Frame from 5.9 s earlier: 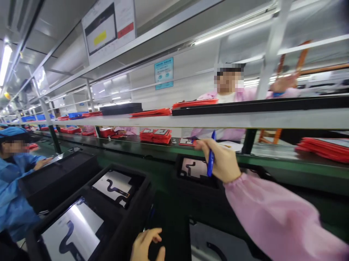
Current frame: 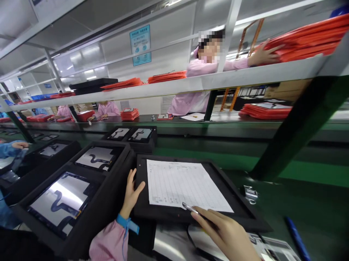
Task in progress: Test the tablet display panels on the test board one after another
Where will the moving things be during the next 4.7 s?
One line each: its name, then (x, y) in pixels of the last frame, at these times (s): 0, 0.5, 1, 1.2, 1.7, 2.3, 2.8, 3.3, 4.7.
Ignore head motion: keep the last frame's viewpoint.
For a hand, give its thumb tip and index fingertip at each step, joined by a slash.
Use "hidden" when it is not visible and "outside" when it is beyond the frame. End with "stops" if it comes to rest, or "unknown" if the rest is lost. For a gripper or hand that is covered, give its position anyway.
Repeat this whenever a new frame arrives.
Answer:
clear pen with black cap: (192, 210) (188, 210) (230, 195) (231, 211) (249, 202) (201, 177) (199, 177) stops
black foam tray with paper form: (188, 188) (187, 178) stops
left hand: (143, 179)/(137, 168) (179, 222)/(176, 194) (163, 198)/(168, 201) (164, 210)/(167, 211) (175, 209)/(172, 204) (176, 204)/(179, 200) stops
right hand: (196, 214)/(191, 210) (191, 211)/(187, 210) (231, 199)/(220, 189) (232, 197)/(222, 196) (229, 177)/(222, 184) (182, 171)/(186, 180) (181, 175)/(184, 180) stops

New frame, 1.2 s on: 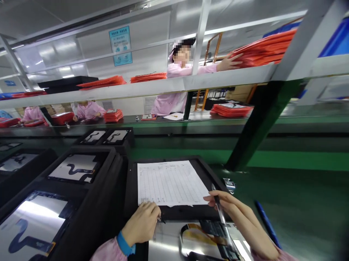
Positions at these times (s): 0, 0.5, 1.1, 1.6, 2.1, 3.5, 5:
clear pen with black cap: (220, 210) (233, 198) (187, 176) (185, 176) (185, 176) (183, 176) (182, 176)
left hand: (155, 218)/(159, 219) (166, 215)/(163, 209) (167, 209)/(169, 204) (167, 210)/(172, 201) (167, 209)/(171, 203) stops
right hand: (219, 197)/(209, 195) (214, 175)/(208, 182) (169, 173)/(173, 182) (169, 176)/(172, 181) stops

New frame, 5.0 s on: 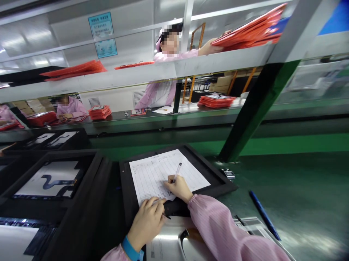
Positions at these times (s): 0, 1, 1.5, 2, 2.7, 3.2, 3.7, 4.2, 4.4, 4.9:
clear pen with black cap: (176, 175) (173, 193) (161, 217) (107, 187) (115, 196) (115, 195) stops
black foam tray with paper form: (170, 179) (170, 179) (170, 179) (170, 179) (170, 178) (170, 159) (87, 147) (147, 29) (156, 47) (184, 45)
left hand: (162, 216)/(167, 210) (159, 209)/(156, 205) (161, 218)/(158, 204) (112, 195)/(114, 199) (115, 203)/(114, 201) unknown
right hand: (161, 178)/(165, 182) (147, 188)/(155, 199) (142, 209)/(138, 211) (188, 196)/(174, 184) (206, 198)/(191, 194) (215, 193)/(200, 183) (241, 168)/(194, 146) (193, 37)/(197, 24) (187, 44)/(192, 40) (200, 64)/(199, 55)

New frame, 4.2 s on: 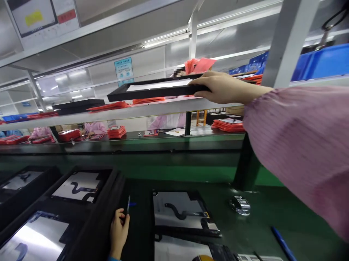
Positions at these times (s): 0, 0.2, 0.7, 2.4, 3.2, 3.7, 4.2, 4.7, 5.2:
blue marker pen: (284, 244) (284, 244) (284, 244) outside outside outside outside outside outside
black foam tray with paper form: (161, 87) (167, 94) (185, 96) (193, 99) stops
tablet display panel with orange flex cable: (188, 250) (188, 250) (188, 250) (217, 252) (209, 246) (206, 253) (196, 251) (194, 250) outside
left hand: (127, 214)/(124, 211) (127, 213)/(125, 211) (128, 212)/(125, 209) (152, 244)/(153, 247) (143, 224)/(147, 226) (146, 220)/(151, 219) (159, 226)/(149, 209) (164, 229)/(153, 205) (154, 216)/(155, 218)
right hand: (190, 92)/(195, 82) (188, 93)/(193, 88) (199, 106)/(199, 99) (301, 248)/(291, 247) (267, 260)/(257, 254) outside/(241, 243) outside/(242, 242) outside/(237, 235) outside/(255, 242)

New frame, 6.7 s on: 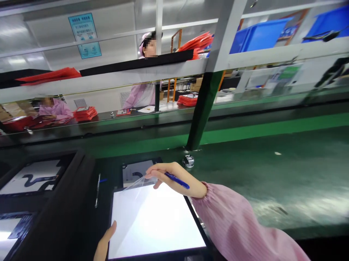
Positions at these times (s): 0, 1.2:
blue marker pen: (177, 181) (203, 188)
tablet display panel with orange flex cable: (154, 221) (158, 212)
clear protective film: (136, 196) (152, 164)
left hand: (120, 224)/(124, 221) (122, 210)/(128, 209)
right hand: (150, 173)/(142, 174) (181, 175)/(181, 178)

